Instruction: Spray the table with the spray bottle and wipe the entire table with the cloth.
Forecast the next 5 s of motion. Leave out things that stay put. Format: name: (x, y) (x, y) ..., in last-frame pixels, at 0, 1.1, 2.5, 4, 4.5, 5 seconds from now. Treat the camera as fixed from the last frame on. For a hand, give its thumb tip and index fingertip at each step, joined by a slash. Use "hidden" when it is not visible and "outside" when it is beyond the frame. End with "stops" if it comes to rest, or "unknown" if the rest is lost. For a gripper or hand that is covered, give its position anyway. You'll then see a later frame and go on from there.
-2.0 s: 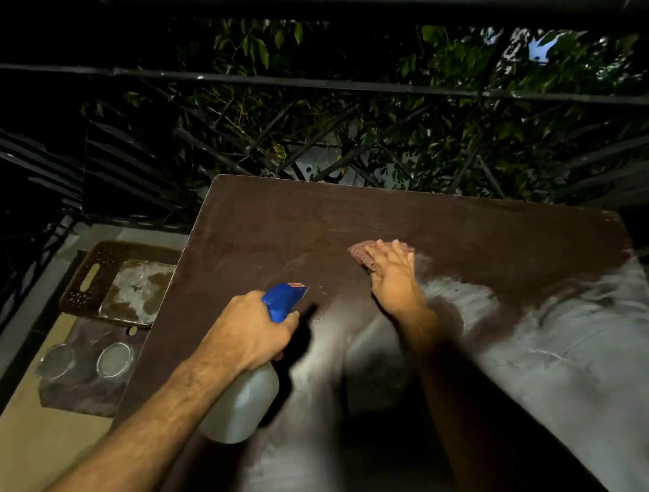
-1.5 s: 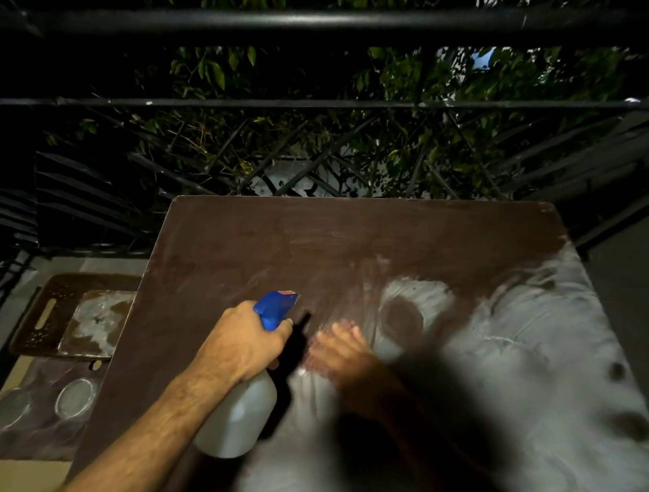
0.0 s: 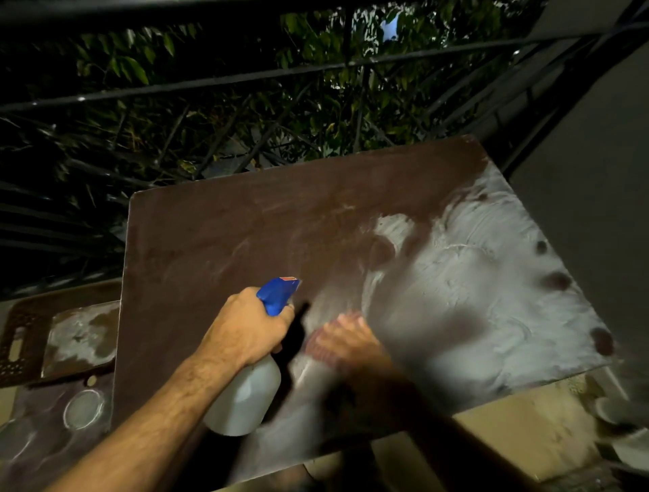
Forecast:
translucent spray bottle with blue nozzle: (255, 371) (289, 358) (340, 298) (335, 309) (369, 313) (383, 324)
small pink checked cloth: (329, 338) (352, 329) (374, 297) (355, 264) (397, 261) (422, 277)
left hand: (288, 302)/(279, 320) (323, 297)/(309, 311) (356, 243)/(345, 261) (342, 250)/(340, 263) (390, 246)/(380, 269) (422, 254)/(400, 278)
right hand: (331, 347)/(314, 336) (349, 363)/(337, 331) (373, 319)/(358, 301) (364, 289)/(341, 277) (390, 293)/(374, 262) (417, 303)/(400, 282)

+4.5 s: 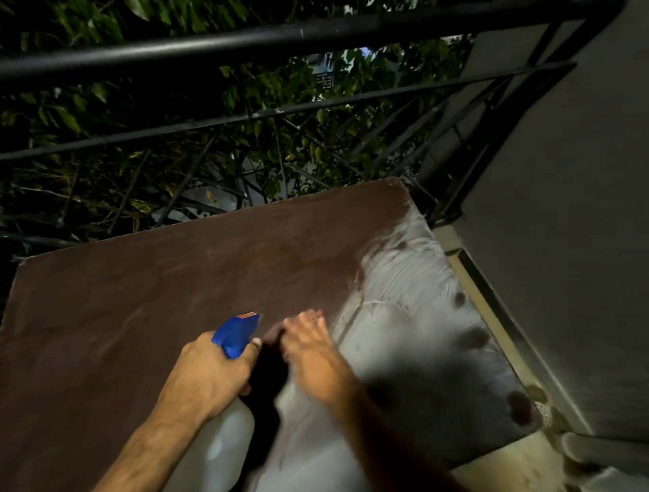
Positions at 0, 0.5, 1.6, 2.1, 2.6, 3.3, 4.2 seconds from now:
translucent spray bottle with blue nozzle: (219, 421) (238, 432) (228, 437) (215, 463) (224, 449) (259, 400) (318, 346)
small pink checked cloth: (296, 331) (327, 345) (299, 432) (374, 363) (305, 414) (344, 335) (382, 258)
left hand: (257, 332)/(246, 359) (290, 341)/(272, 367) (285, 352)/(269, 378) (283, 378)/(263, 398) (286, 369)/(266, 392) (302, 320)/(297, 338) (349, 276)/(340, 302)
right hand: (288, 368)/(269, 335) (317, 379)/(307, 350) (280, 482)/(276, 462) (372, 389)/(373, 351) (308, 433)/(299, 407) (351, 359)/(332, 330) (384, 279)/(376, 252)

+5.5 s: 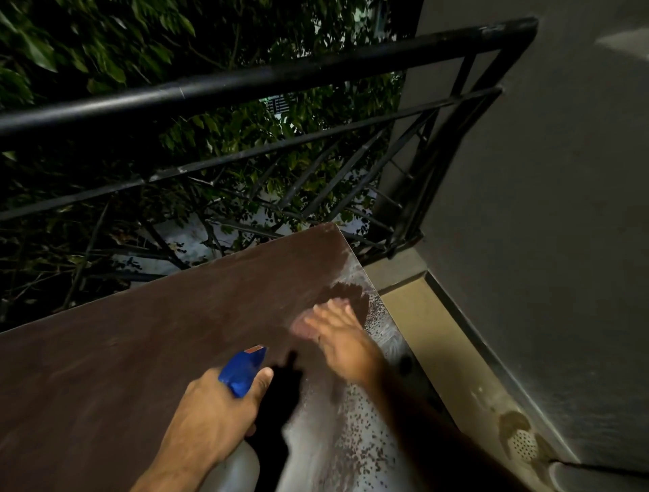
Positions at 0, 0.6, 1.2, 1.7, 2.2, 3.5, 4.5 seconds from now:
translucent spray bottle with blue nozzle: (229, 446) (242, 434) (237, 406) (253, 460) (277, 485) outside outside
small pink checked cloth: (315, 321) (312, 354) (305, 341) (353, 290) (331, 441) (380, 334) (354, 482)
left hand: (269, 358)/(253, 392) (274, 353)/(261, 386) (263, 341)/(248, 355) (292, 365)/(268, 408) (326, 395)/(299, 432) (317, 425)/(298, 448) outside
right hand: (327, 334)/(309, 309) (315, 384)/(293, 369) (294, 382)/(281, 354) (353, 311)/(348, 284) outside/(284, 471) (379, 355)/(379, 324) outside/(335, 457)

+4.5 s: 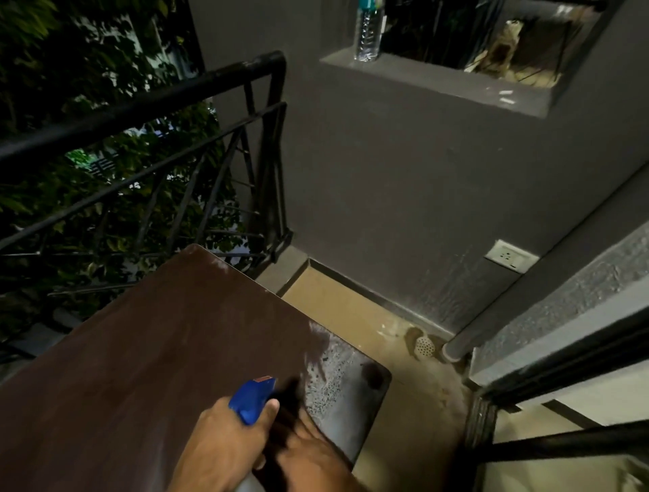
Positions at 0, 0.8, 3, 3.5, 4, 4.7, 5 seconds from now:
translucent spray bottle with blue nozzle: (237, 467) outside outside outside outside outside outside
small pink checked cloth: (284, 418) (296, 426) (351, 380) (350, 391) outside outside outside
left hand: (279, 394)/(267, 410) (265, 427)/(258, 464) (272, 437)/(261, 469) outside outside outside outside
right hand: (274, 452)/(262, 411) (298, 449)/(277, 429) (345, 415)/(352, 386) (351, 410)/(342, 384) outside outside outside

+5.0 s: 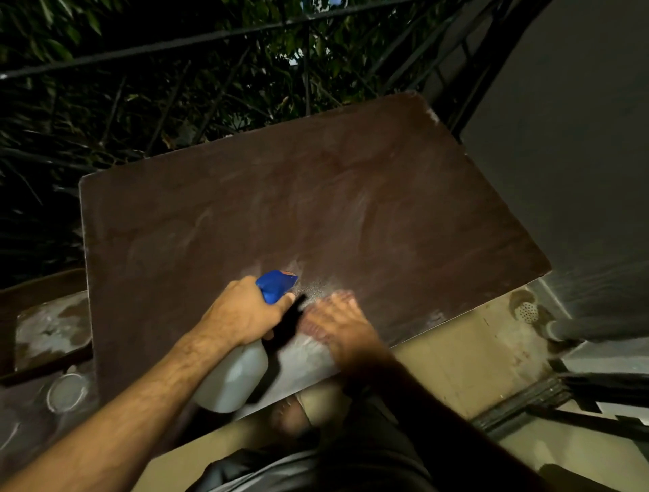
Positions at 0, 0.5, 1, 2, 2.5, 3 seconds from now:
translucent spray bottle with blue nozzle: (243, 353) (214, 379) (217, 393) (188, 399) (180, 398) (239, 359)
small pink checked cloth: (322, 314) (349, 288) (390, 260) (282, 358) (347, 299) (312, 352)
left hand: (294, 292)/(271, 312) (260, 310)/(243, 331) (260, 319)/(248, 333) (248, 338)/(233, 353) (247, 345)/(230, 359) (309, 322)/(285, 329)
right hand: (337, 327)/(320, 303) (346, 309)/(343, 282) (389, 280)/(384, 253) (289, 384)/(266, 355) (341, 321)/(337, 292) (312, 378)/(294, 349)

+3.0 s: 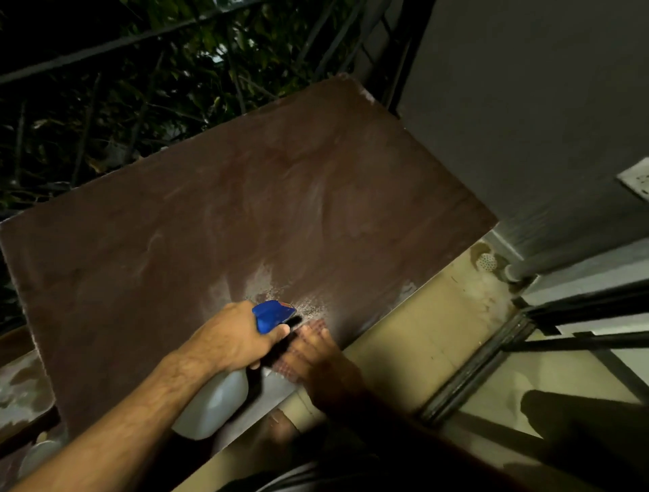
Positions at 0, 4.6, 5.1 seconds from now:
translucent spray bottle with blue nozzle: (226, 377) (284, 265) (318, 230)
small pink checked cloth: (299, 350) hidden (378, 195)
left hand: (289, 322)/(266, 335) (307, 204)/(292, 227) (339, 176)/(324, 197)

